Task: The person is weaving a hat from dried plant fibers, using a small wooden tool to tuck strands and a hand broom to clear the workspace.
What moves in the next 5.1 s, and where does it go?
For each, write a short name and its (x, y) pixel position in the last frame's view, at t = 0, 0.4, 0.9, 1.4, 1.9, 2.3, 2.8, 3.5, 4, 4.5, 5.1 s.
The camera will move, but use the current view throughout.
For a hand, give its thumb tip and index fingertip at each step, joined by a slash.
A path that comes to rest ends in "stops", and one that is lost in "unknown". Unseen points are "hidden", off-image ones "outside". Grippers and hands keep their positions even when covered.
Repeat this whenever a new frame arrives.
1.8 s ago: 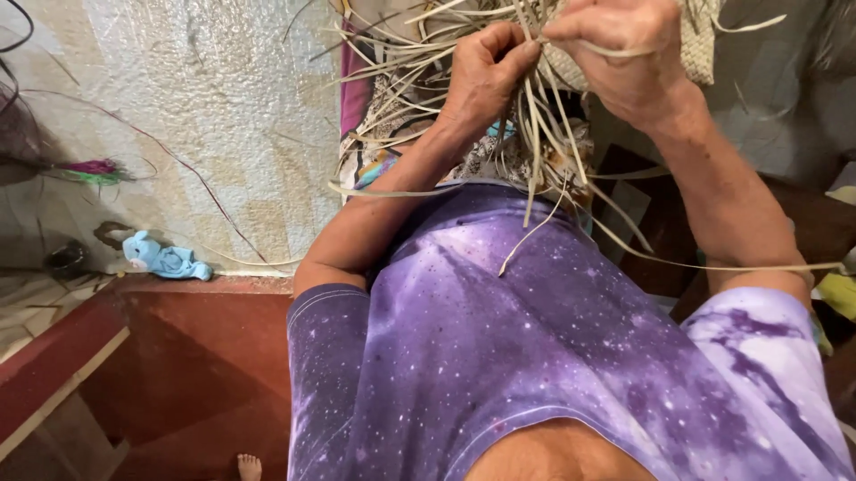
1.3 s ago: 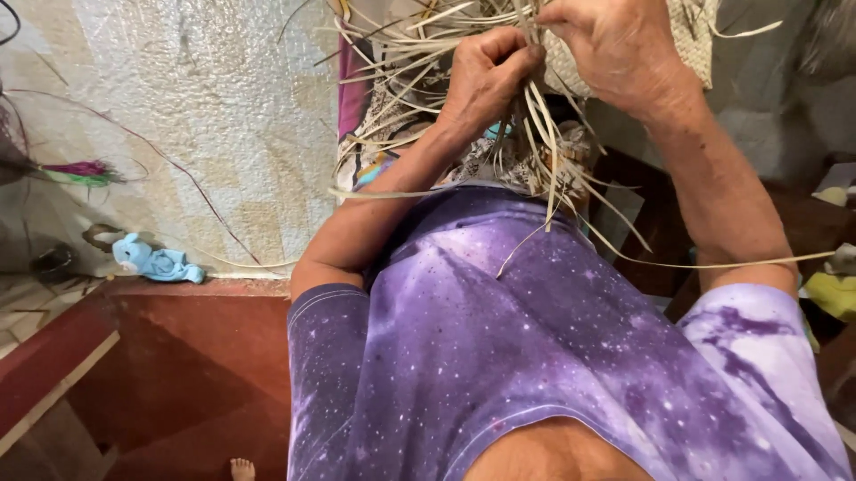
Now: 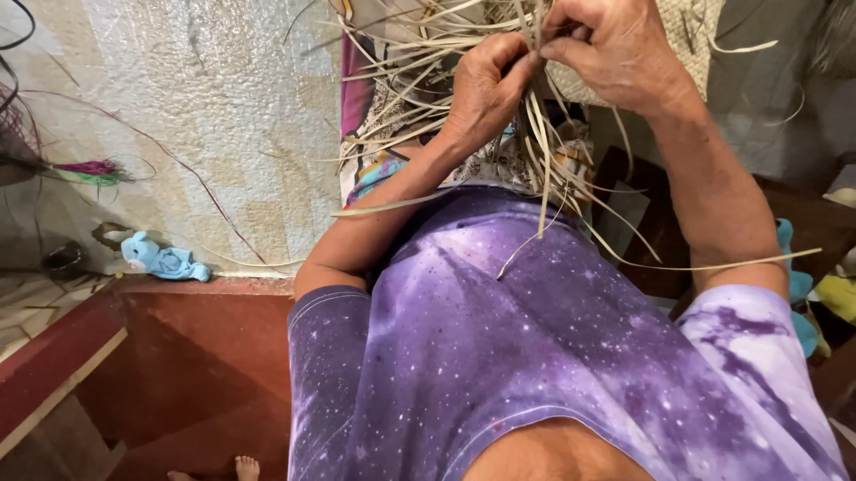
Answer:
partly woven straw hat with loose fibers: (568, 67) (558, 49) (564, 46) (570, 33) (569, 40) (561, 38) (566, 34) (564, 36) (566, 35) (564, 35) (570, 45)
left hand: (541, 54)/(532, 66) (534, 48)/(520, 71) (544, 51)/(527, 64) (544, 49)/(539, 43) (536, 47)/(529, 26) (532, 55)/(512, 59) (537, 51)/(515, 10) (539, 51)/(534, 36) (533, 53)/(528, 48) (526, 42)/(514, 38) (534, 25)/(513, 62)
right hand: (544, 42)/(547, 42) (556, 64)/(561, 73) (559, 68)/(572, 47) (537, 78)/(553, 79) (546, 61)/(538, 30) (544, 70)/(535, 30) (550, 60)/(548, 19) (554, 59)/(548, 31) (555, 41)/(537, 35) (544, 49)/(549, 51) (604, 66)/(589, 24)

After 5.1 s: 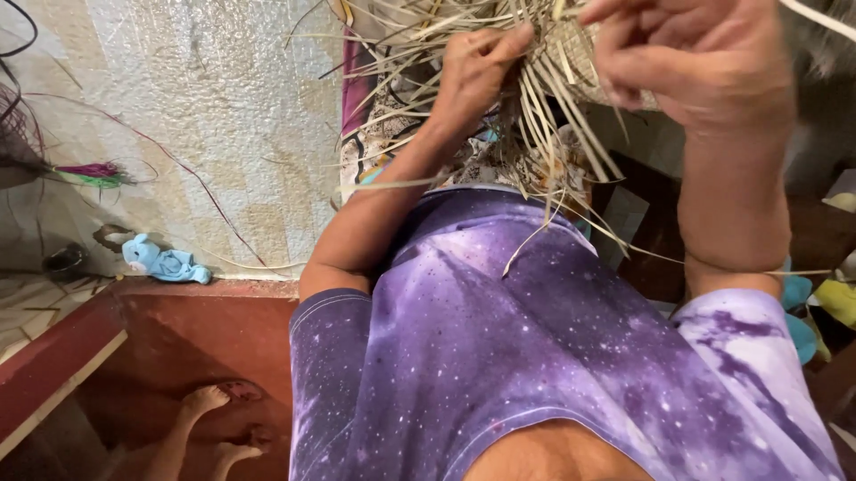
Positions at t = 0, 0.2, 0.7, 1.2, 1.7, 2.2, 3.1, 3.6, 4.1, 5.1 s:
partly woven straw hat with loose fibers: (568, 51) (568, 41) (560, 41) (559, 49) (556, 64) (558, 64) (557, 59) (554, 46) (558, 47) (564, 57)
left hand: (533, 31)/(512, 68) (539, 46)/(524, 69) (520, 78)/(521, 85) (522, 69)/(511, 83) (518, 59)/(505, 78) (526, 58)/(523, 63) (521, 53)/(510, 72) (526, 50)/(509, 68) (535, 54)/(517, 73) (534, 61)/(532, 69)
right hand: (602, 71)/(586, 31) (561, 60)/(558, 42) (556, 78)/(542, 47) (523, 62)/(532, 49) (520, 45)/(543, 50) (524, 42)/(525, 50) (505, 42)/(520, 6) (529, 59)/(539, 59) (532, 56)/(538, 65) (537, 43)/(531, 30)

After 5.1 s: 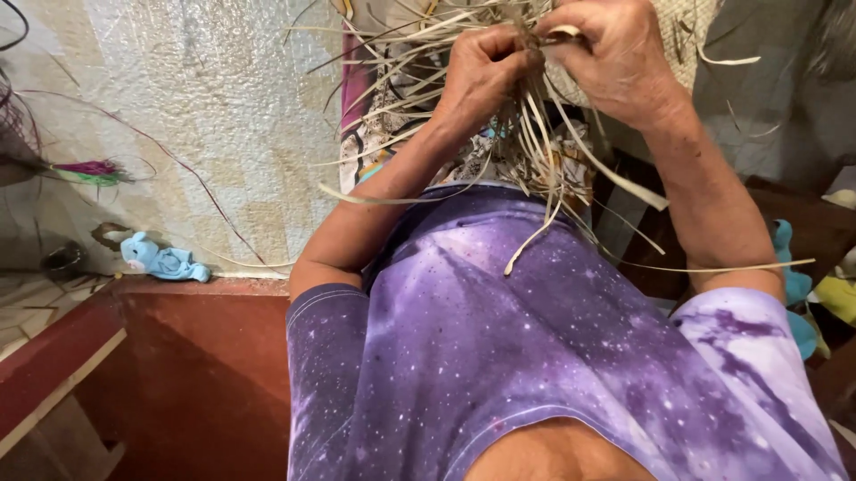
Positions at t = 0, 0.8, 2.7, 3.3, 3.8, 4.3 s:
partly woven straw hat with loose fibers: (567, 56) (579, 29) (586, 48) (570, 23) (569, 31) (570, 45)
left hand: (537, 60)/(535, 68) (543, 53)/(535, 69) (543, 64)/(529, 52) (535, 59)/(520, 43) (533, 57)/(525, 35) (532, 45)/(524, 55)
right hand: (540, 42)/(533, 29) (557, 80)/(559, 90) outside/(529, 18) (544, 58)/(534, 44) (539, 46)/(535, 45) (543, 16)/(559, 6)

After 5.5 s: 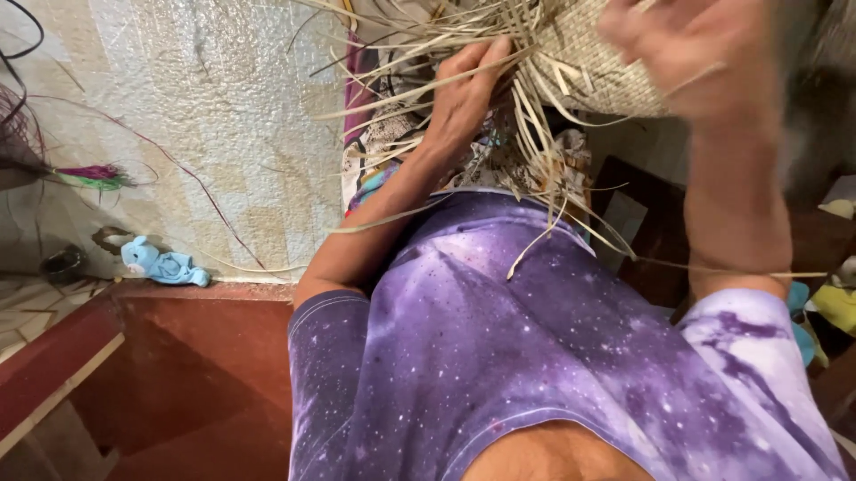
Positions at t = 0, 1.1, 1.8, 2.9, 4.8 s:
partly woven straw hat with loose fibers: (572, 53) (567, 45) (554, 53) (555, 53) (579, 67)
left hand: (505, 47)/(509, 62) (510, 79)/(515, 77) (500, 53)/(510, 86) (505, 77)/(513, 86) (554, 60)/(530, 88)
right hand: (580, 33)/(595, 16) (541, 89)/(540, 73) (551, 78)/(523, 55) (520, 73)/(522, 61) outside/(674, 46)

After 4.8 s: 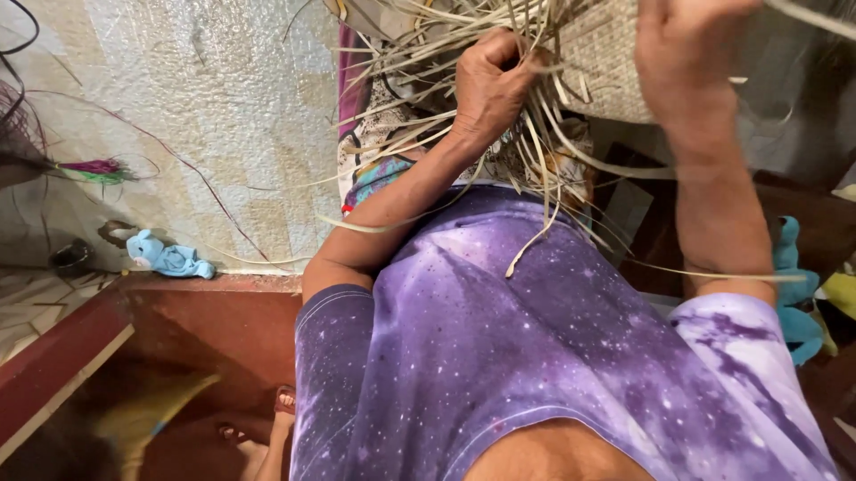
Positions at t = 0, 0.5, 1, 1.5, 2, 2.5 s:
partly woven straw hat with loose fibers: (578, 56) (560, 52) (561, 49) (558, 63) stops
left hand: (551, 49)/(527, 78) (528, 59)/(512, 80) (523, 72)/(515, 81) (521, 68)/(527, 76) (531, 64)/(536, 60) (532, 60)/(530, 69)
right hand: outside/(677, 33) (581, 52)/(562, 45) (530, 82)/(535, 54) (526, 51)/(531, 47) (523, 43)/(526, 40) (535, 39)/(541, 48)

